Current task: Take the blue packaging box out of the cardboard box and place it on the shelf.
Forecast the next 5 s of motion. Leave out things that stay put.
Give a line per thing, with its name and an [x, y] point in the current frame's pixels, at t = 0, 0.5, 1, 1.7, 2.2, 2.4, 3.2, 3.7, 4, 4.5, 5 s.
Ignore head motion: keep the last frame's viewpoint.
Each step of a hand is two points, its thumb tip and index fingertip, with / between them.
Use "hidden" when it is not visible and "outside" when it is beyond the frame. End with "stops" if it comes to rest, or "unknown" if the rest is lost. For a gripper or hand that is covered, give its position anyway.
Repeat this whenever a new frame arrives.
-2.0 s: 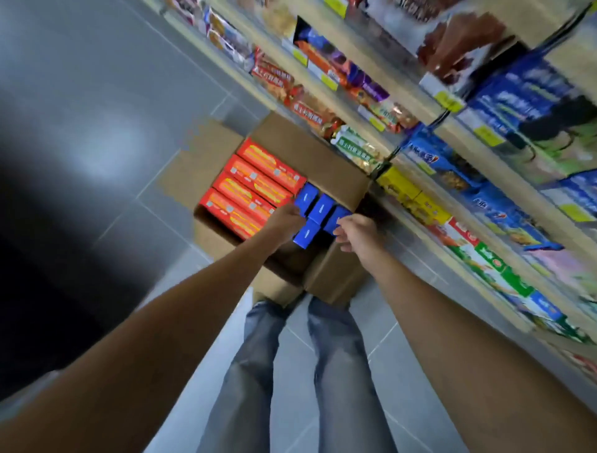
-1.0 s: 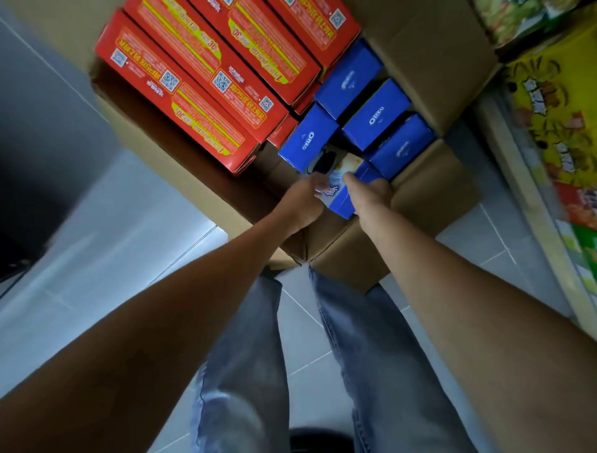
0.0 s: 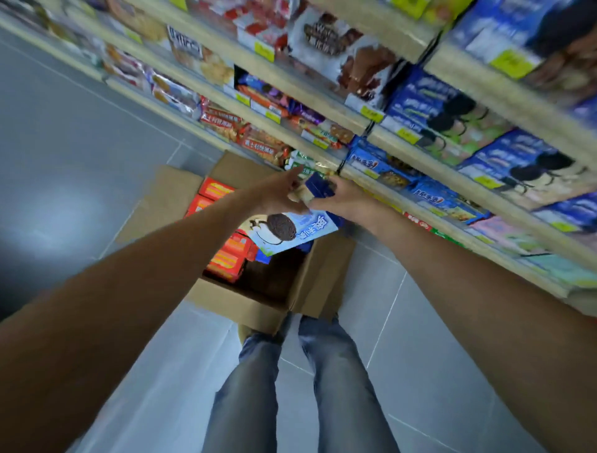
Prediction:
pale blue coconut Oreo box: [291, 224] [452, 123] hidden hidden hidden hidden hidden hidden hidden hidden hidden
left hand: [307, 217]/[302, 169] [428, 35]/[415, 36] unknown
right hand: [306, 204]/[312, 191] outside unknown

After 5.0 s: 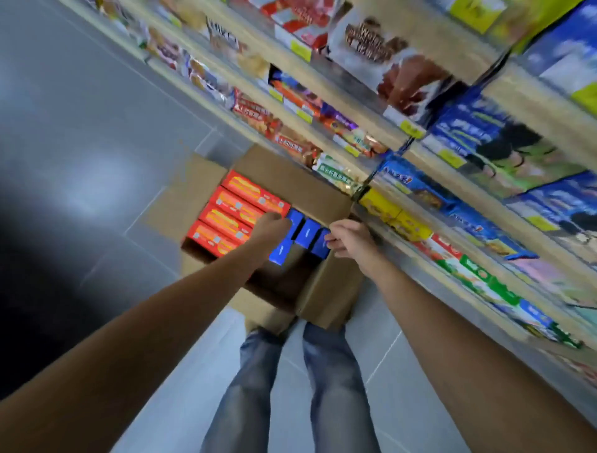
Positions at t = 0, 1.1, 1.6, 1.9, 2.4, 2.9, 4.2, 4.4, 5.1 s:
pale blue and green Oreo box: [280, 250] [291, 258] [296, 257] [304, 248] [425, 168] hidden hidden hidden hidden
left hand: [292, 225]/[289, 235] [271, 275]/[282, 264] [286, 260]/[287, 227] [311, 243]/[317, 206] [398, 118]/[394, 122] unknown
right hand: [332, 227]/[328, 230] [286, 261]/[297, 256] [300, 254]/[303, 249] [314, 242]/[316, 230] [496, 138]/[526, 114] unknown

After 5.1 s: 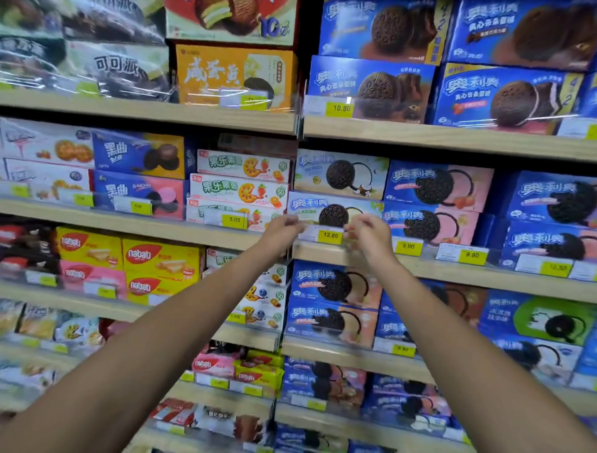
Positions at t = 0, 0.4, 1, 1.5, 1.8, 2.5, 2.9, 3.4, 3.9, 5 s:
blue original Oreo box: outside outside outside outside outside outside outside outside outside [305, 294]
left hand: [304, 226]/[300, 223] [245, 350]/[247, 352] outside outside outside outside outside outside outside [259, 297]/[268, 303]
right hand: [353, 224]/[348, 223] [267, 337]/[261, 346] outside outside outside outside outside outside outside [352, 278]/[366, 286]

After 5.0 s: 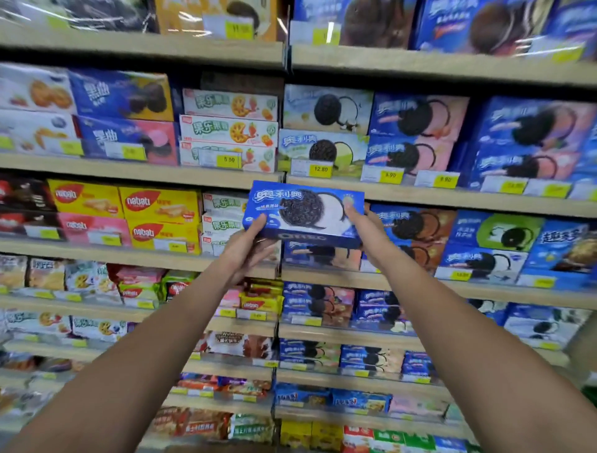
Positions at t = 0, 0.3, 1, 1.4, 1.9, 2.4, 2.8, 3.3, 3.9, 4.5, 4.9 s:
blue original Oreo box: [304, 213] [345, 159] [367, 112] [340, 107] [328, 108] stops
left hand: [265, 217]/[273, 222] [305, 174]/[306, 176] [321, 111]/[322, 117] [298, 111]/[294, 104] [291, 109]/[281, 101] [292, 123]/[286, 107] [291, 127]/[284, 121] [261, 211]/[260, 209] [209, 420]/[213, 416] outside outside
right hand: [345, 196]/[356, 206] [393, 141]/[399, 161] [415, 99]/[414, 106] [381, 94]/[388, 94] [364, 106]/[371, 106] [366, 110]/[370, 113] [364, 121]/[361, 125] [308, 209]/[301, 215] [249, 404]/[246, 409] outside outside

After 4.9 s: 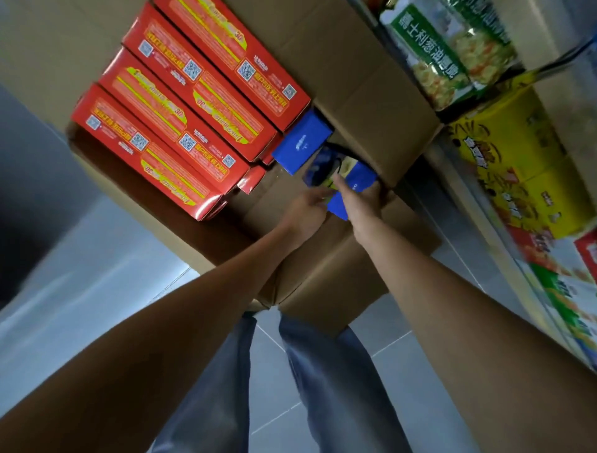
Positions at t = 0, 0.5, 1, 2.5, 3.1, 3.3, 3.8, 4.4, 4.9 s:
blue and yellow-green Oreo box: [345, 181] [327, 211] hidden hidden hidden hidden hidden hidden hidden
left hand: [315, 214]/[333, 197] [295, 192]/[310, 166] unknown
right hand: [331, 169]/[365, 177] [344, 198]/[370, 176] unknown

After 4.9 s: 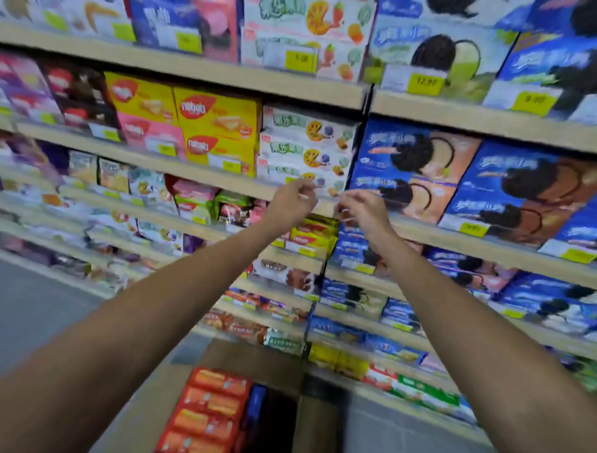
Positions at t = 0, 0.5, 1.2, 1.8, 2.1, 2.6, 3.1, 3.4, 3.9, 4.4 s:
blue original Oreo box: [255, 404] [255, 404] [255, 404] [267, 412] [271, 417] [259, 413] [252, 361] [252, 297] [316, 184] [471, 63]
left hand: [313, 198]/[313, 191] [241, 349]/[245, 355] [250, 414]/[245, 409] [266, 433]/[272, 426] [254, 427]/[257, 420] [260, 405]/[254, 385] [228, 352]/[220, 358] [218, 297]/[222, 307] [268, 184]/[279, 184] [407, 59]/[410, 72]
right hand: [343, 199]/[339, 204] [279, 346]/[276, 347] [265, 403]/[264, 404] [269, 413]/[280, 412] [275, 410]/[283, 407] [263, 399]/[260, 376] [273, 338]/[292, 325] [288, 282]/[303, 282] [368, 174]/[371, 186] [580, 49]/[564, 88]

